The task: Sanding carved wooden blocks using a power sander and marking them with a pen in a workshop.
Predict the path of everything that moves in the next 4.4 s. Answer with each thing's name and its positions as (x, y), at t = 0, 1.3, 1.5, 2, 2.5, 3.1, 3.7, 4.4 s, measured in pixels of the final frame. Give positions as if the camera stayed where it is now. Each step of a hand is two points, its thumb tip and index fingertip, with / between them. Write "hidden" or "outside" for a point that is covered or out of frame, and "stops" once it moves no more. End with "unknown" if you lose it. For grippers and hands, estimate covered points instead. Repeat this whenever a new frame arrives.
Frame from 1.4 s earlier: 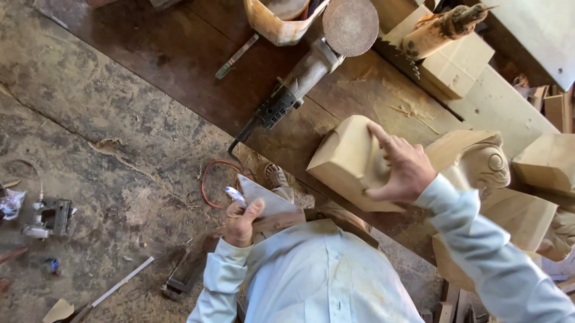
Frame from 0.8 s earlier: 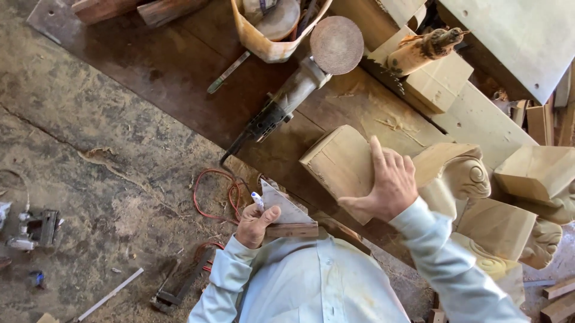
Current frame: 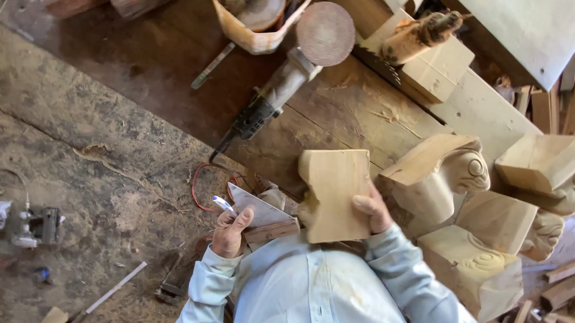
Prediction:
carved wooden block: (336, 196) (375, 178) (380, 170) (377, 163) (374, 162) (371, 163) (361, 175) (339, 194)
triangular square with wooden fence: (263, 216) (401, 183) (406, 170) (406, 160) (402, 159) (403, 169) (384, 171) (171, 96)
blue and white pen: (224, 206) (330, 194) (337, 197) (344, 185) (347, 179) (405, 148) (304, 150) (127, 102)
left hand: (249, 218)/(253, 221) (314, 193)/(306, 189) (316, 199)/(319, 197) (330, 196)/(325, 186) (333, 191)/(330, 179) (389, 164)/(378, 164) (292, 160)/(290, 169) (147, 105)/(149, 117)
right hand: (347, 198)/(347, 165) (347, 201)/(368, 212) (350, 200)/(367, 210) (349, 196)/(366, 205) (349, 198)/(363, 206) (346, 198)/(369, 208) (349, 200)/(371, 210) (352, 197)/(371, 177)

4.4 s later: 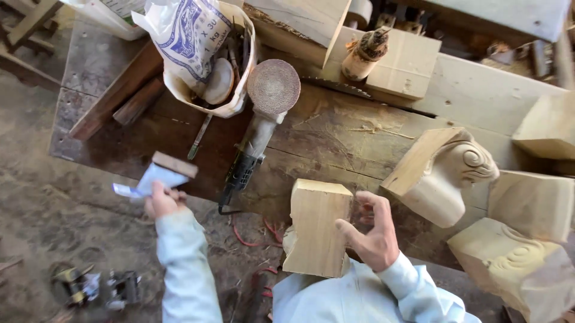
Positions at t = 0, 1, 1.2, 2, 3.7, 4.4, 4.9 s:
carved wooden block: (317, 228) (333, 211) (341, 212) (331, 203) stops
triangular square with wooden fence: (167, 173) (162, 145) stops
blue and white pen: (132, 191) (251, 213) (262, 211) (334, 108) (321, 135) stops
angle grinder with sanding disc: (259, 133) (259, 133) (259, 133) (259, 133) (358, 242) (422, 250) (561, 278)
left hand: (157, 182)/(161, 191) (276, 205)/(292, 194) (282, 207)/(298, 202) (346, 133)/(350, 145) outside/(355, 303) (420, 280)/(415, 243) (440, 295)/(442, 257)
right hand: (340, 223)/(356, 198) (323, 251)/(371, 179) (332, 250)/(366, 185) (325, 249)/(335, 239) (367, 288)/(348, 259) (473, 273)/(417, 249) (562, 291)/(553, 267)

